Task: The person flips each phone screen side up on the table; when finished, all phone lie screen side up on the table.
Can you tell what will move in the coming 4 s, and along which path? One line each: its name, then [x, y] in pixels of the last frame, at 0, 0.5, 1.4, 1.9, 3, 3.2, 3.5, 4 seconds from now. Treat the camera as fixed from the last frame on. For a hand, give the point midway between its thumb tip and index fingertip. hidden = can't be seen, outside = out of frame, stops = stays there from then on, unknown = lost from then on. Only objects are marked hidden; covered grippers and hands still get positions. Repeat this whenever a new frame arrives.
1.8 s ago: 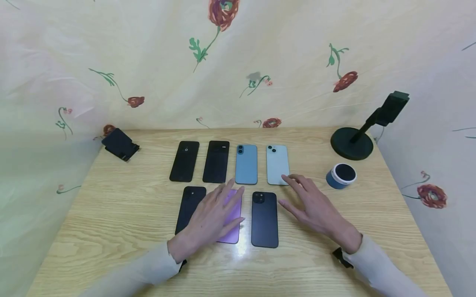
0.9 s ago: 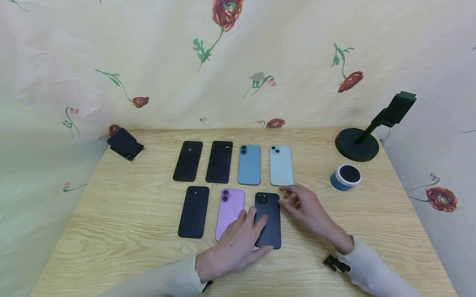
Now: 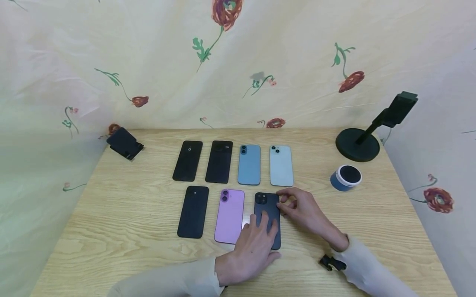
left hand: [286, 239] [287, 235] [288, 233] [285, 228] [275, 216] [272, 215] [267, 213] [266, 216]

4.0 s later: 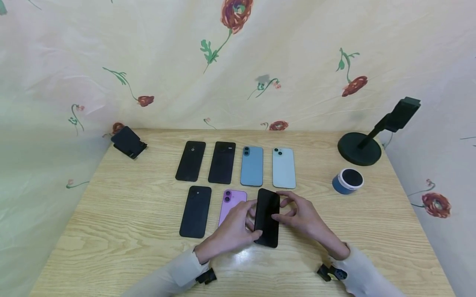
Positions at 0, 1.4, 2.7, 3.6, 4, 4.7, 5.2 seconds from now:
left hand: [268, 217] [268, 217] [254, 226] [251, 228] stops
right hand: [283, 204] [286, 205] [268, 200] [255, 198] [253, 198] stops

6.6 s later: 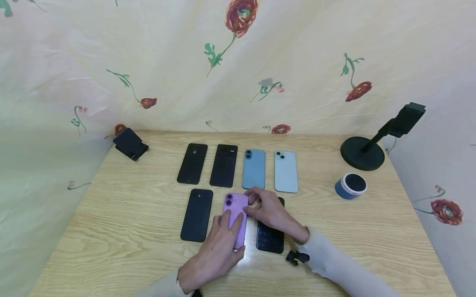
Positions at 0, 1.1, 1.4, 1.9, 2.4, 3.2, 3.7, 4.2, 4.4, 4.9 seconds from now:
left hand: [251, 230] [251, 228] [249, 225] [243, 220] [237, 217] stops

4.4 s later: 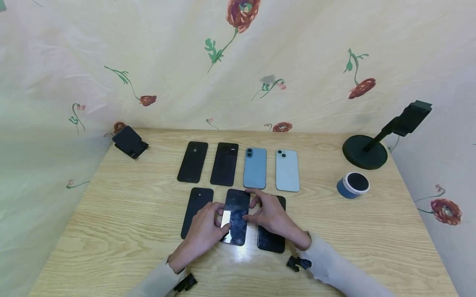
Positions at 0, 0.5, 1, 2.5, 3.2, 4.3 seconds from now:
left hand: [235, 217] [235, 217] [234, 216] [213, 216] [211, 224] [210, 226]
right hand: [253, 204] [252, 204] [252, 205] [218, 195] [215, 195] [214, 197]

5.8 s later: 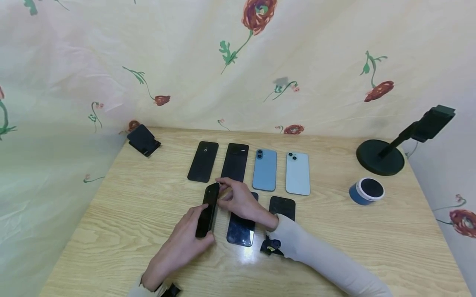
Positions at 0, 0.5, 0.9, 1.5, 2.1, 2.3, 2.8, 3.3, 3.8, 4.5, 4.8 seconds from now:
left hand: [217, 217] [212, 212] [206, 211] [202, 212] [201, 212] [202, 213] [202, 212] [204, 204] [205, 182] [207, 166] [209, 165]
right hand: [224, 191] [222, 195] [223, 197] [221, 198] [221, 199] [221, 199] [221, 199] [225, 194] [229, 179] [227, 155] [223, 150]

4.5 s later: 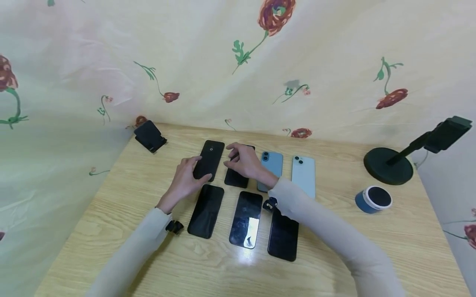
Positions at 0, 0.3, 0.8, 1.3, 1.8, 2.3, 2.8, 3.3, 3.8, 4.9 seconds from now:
right hand: [234, 155] [230, 150] [230, 145] [228, 146] [228, 147] [227, 147] [228, 145] [231, 143] [227, 150] [222, 157]

